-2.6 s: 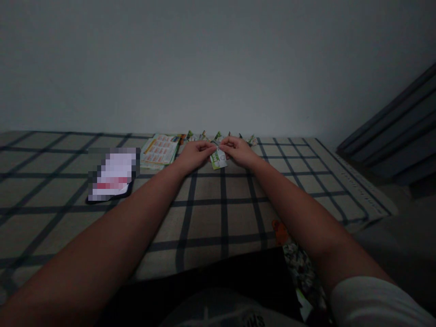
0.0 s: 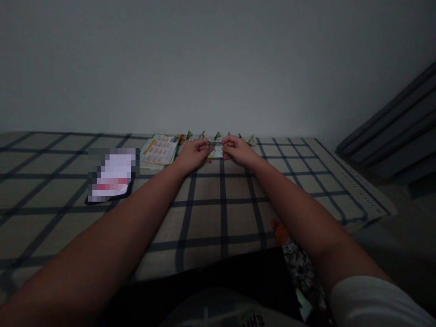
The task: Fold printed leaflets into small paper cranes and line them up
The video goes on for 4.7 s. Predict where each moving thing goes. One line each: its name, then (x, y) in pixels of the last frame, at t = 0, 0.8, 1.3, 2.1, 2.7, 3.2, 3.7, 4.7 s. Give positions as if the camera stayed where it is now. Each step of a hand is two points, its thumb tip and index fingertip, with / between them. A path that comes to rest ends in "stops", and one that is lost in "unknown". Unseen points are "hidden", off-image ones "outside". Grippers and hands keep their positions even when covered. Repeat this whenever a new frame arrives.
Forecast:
left hand: (217, 149)/(212, 152) (213, 147)/(208, 151) (213, 146)/(211, 148) (214, 150)/(213, 151) (211, 147)/(209, 147) (210, 144)/(212, 141) (211, 146)/(215, 144) (211, 147)/(215, 139)

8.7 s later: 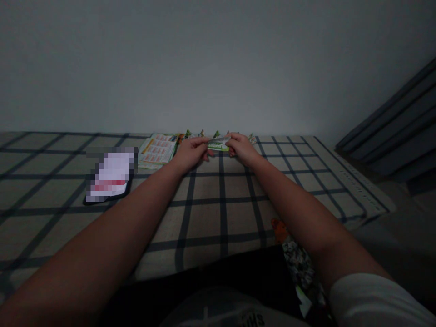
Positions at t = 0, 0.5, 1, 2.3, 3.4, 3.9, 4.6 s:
right hand: (226, 143)/(224, 143) (224, 144)/(224, 145) (220, 141)/(224, 148) (211, 154)/(214, 152) (218, 142)/(218, 145) (218, 142)/(219, 146) (215, 144)/(217, 146)

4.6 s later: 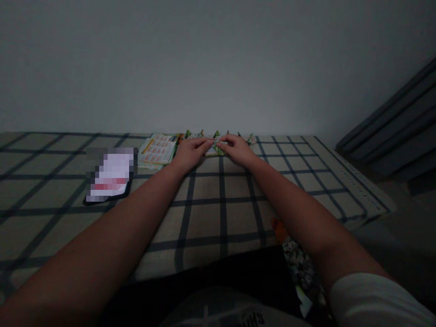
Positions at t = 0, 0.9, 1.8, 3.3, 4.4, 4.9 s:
left hand: (214, 142)/(215, 141) (214, 143)/(214, 145) (214, 142)/(214, 140) (213, 142)/(212, 146) stops

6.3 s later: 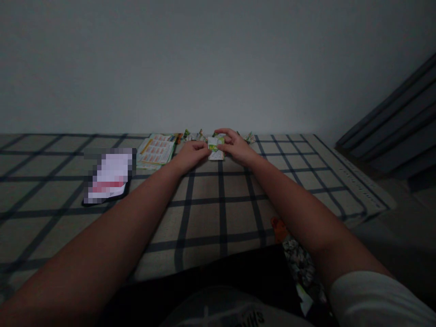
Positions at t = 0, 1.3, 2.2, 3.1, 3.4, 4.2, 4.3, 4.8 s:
left hand: (211, 152)/(206, 157) (211, 150)/(209, 154) (215, 149)/(210, 151) (214, 146)/(209, 152) (213, 143)/(209, 148) (215, 145)/(207, 150) (214, 143)/(206, 149) (215, 145)/(211, 145)
right hand: (216, 147)/(215, 134) (214, 148)/(217, 151) (215, 140)/(221, 149) (212, 148)/(221, 152) (213, 149)/(216, 150) (214, 144)/(216, 146) (213, 147)/(215, 145) (217, 153)/(219, 148)

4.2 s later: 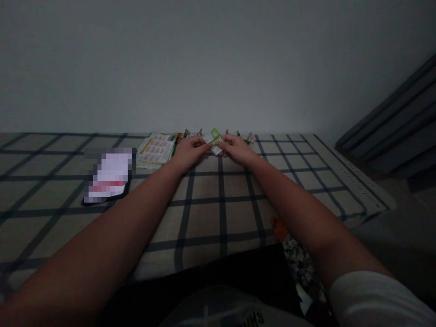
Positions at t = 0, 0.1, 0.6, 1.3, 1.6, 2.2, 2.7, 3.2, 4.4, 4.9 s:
left hand: (215, 144)/(207, 150) (214, 143)/(206, 149) (215, 144)/(212, 144) (210, 144)/(212, 139) (210, 144)/(213, 138) (215, 146)/(214, 142) (210, 140)/(210, 142) (210, 141)/(210, 143) (210, 141)/(210, 140) (210, 141)/(210, 139)
right hand: (214, 144)/(216, 146) (213, 146)/(215, 145) (217, 152)/(219, 148) (215, 154)/(212, 150) (212, 151)/(214, 141) (213, 146)/(218, 147) (216, 144)/(215, 145) (216, 142)/(220, 150) stops

